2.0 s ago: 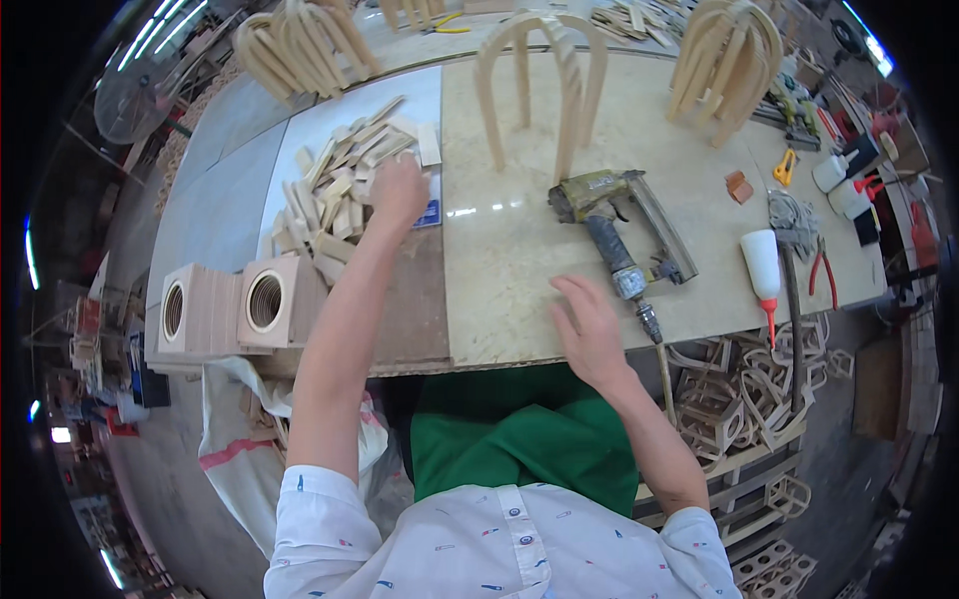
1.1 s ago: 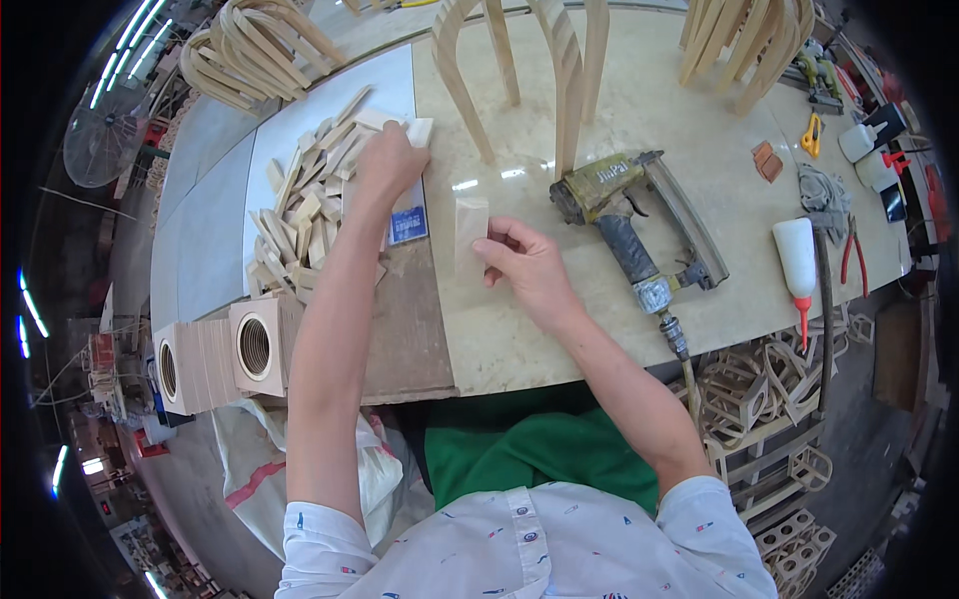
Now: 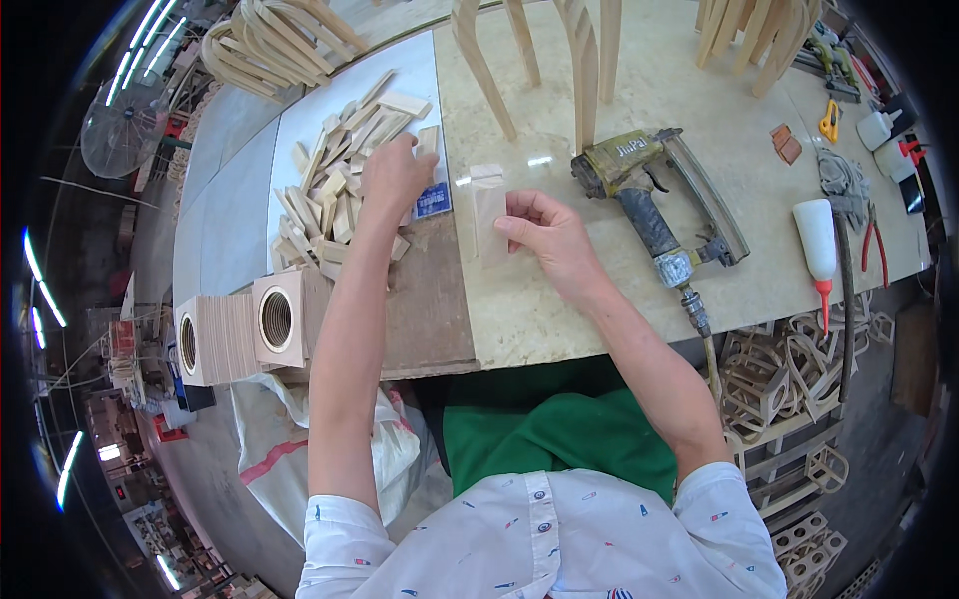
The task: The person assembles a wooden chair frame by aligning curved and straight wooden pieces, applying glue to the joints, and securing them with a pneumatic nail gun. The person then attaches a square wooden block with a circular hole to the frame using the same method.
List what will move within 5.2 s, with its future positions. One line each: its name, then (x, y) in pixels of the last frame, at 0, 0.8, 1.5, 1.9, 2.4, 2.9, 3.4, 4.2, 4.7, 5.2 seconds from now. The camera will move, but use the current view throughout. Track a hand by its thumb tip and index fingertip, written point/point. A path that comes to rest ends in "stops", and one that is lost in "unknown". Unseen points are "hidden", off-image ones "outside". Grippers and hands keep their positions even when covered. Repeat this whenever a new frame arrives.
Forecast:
stack of short wooden slats: (489, 214) (490, 205) (493, 209) (490, 211) (496, 222) (508, 270) (520, 262) (571, 367) (541, 372) (566, 353)
white glue bottle with red nozzle: (817, 247) (817, 247) (817, 247) (817, 247) (817, 247) (817, 247) (817, 247) (817, 247) (812, 230) (899, 255)
left hand: (427, 159)/(407, 144) (466, 197)/(461, 200) (440, 184)/(452, 159) (395, 109)/(409, 94) (461, 204)/(461, 182) (486, 280)/(488, 231) (502, 305)/(496, 253) (560, 387)/(566, 334) (537, 387)/(538, 348) (562, 382)/(558, 334)
right hand: (497, 222)/(494, 207) (501, 216)/(498, 198) (503, 222)/(503, 200) (499, 225)/(499, 198) (509, 247)/(504, 215) (519, 303)/(517, 265) (585, 325)/(578, 303) (579, 373)/(574, 346) (810, 207)/(831, 195) (924, 264)/(907, 207)

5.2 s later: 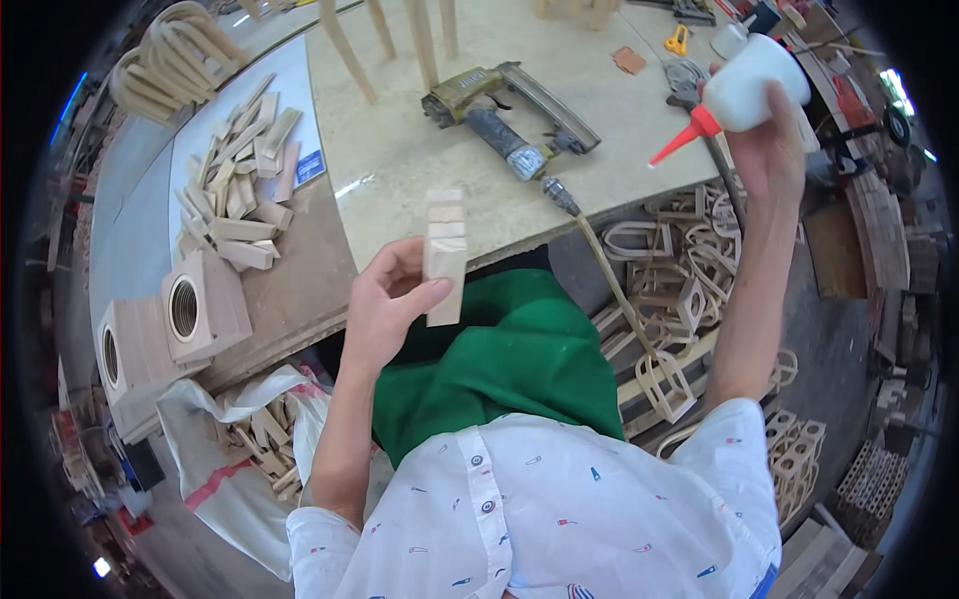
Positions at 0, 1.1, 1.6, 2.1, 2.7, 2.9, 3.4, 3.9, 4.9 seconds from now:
stack of short wooden slats: (445, 258) (421, 265) (418, 269) (422, 260) (412, 257) (416, 257) (406, 252) (390, 245) (381, 191)
white glue bottle with red nozzle: (745, 90) (533, 99) (547, 103) (548, 122) (572, 137) (546, 145) (562, 151) (579, 153) (540, 151)
left hand: (447, 283)/(434, 244) (426, 297)/(413, 250) (421, 295)/(407, 252) (427, 287)/(411, 249) (421, 283)/(404, 246) (424, 281)/(407, 244) (417, 276)/(399, 242) (395, 264)/(383, 234) (364, 174)/(380, 183)
right hand: (772, 84)/(745, 56) (548, 82)/(536, 53) (557, 90)/(545, 61) (560, 111)/(551, 74) (579, 130)/(578, 82) (546, 140)/(548, 92) (570, 145)/(565, 102) (594, 147)/(585, 101) (515, 167)/(547, 102)

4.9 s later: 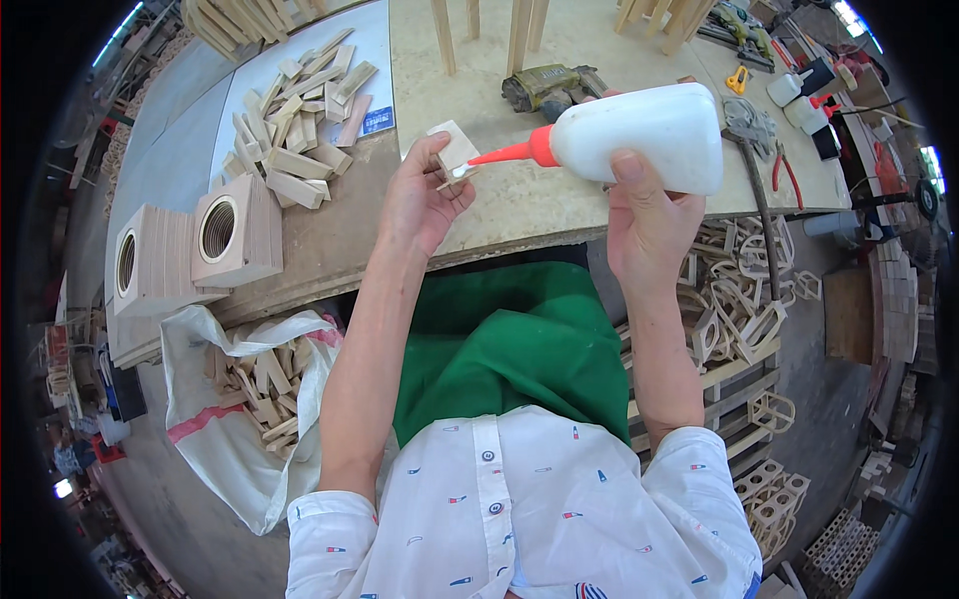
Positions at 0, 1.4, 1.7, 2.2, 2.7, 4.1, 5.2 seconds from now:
stack of short wooden slats: (451, 154) (441, 154) (442, 154) (442, 157) (442, 157) (385, 191) (374, 224)
white glue bottle with red nozzle: (626, 139) (625, 148) (601, 149) (621, 152) (595, 159) (674, 169) (723, 172)
left hand: (439, 134)/(450, 148) (424, 132)/(448, 150) (429, 133)/(453, 152) (425, 136)/(448, 154) (423, 135)/(450, 151) (362, 188)/(369, 178) (362, 224)/(350, 203)
right hand: (607, 146)/(638, 101) (601, 153)/(614, 127) (568, 164)/(591, 132) (588, 164)/(611, 136) (560, 174)/(584, 145) (692, 151)/(668, 144) (597, 168)/(610, 130)

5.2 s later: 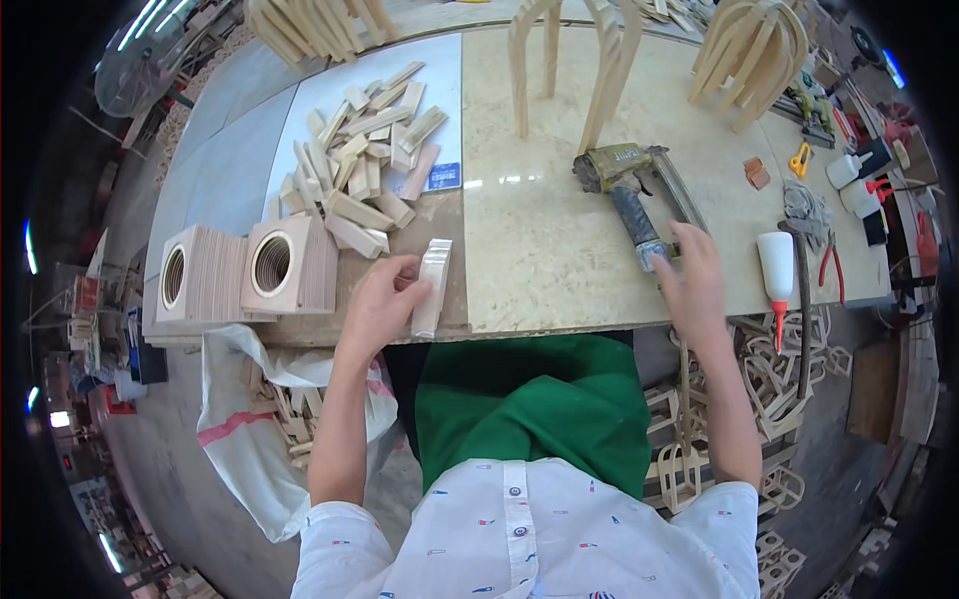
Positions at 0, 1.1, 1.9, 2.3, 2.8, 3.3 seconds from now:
stack of short wooden slats: (432, 286) (439, 283) (439, 283) (440, 255) (414, 267) (417, 297)
four-legged arched wooden frame: (572, 57) (576, 145) (600, 144) (573, 149) (577, 154) (556, 267)
left hand: (420, 283)/(410, 257) (542, 213)/(533, 206) (427, 261)/(396, 226) (432, 279)/(418, 227) (392, 290)/(381, 243) (447, 355)/(447, 309)
right hand: (655, 261)/(675, 224) (601, 224)/(604, 202) (599, 242)/(608, 232) (584, 243)/(591, 230) (596, 241)/(602, 227) (563, 344)/(566, 327)

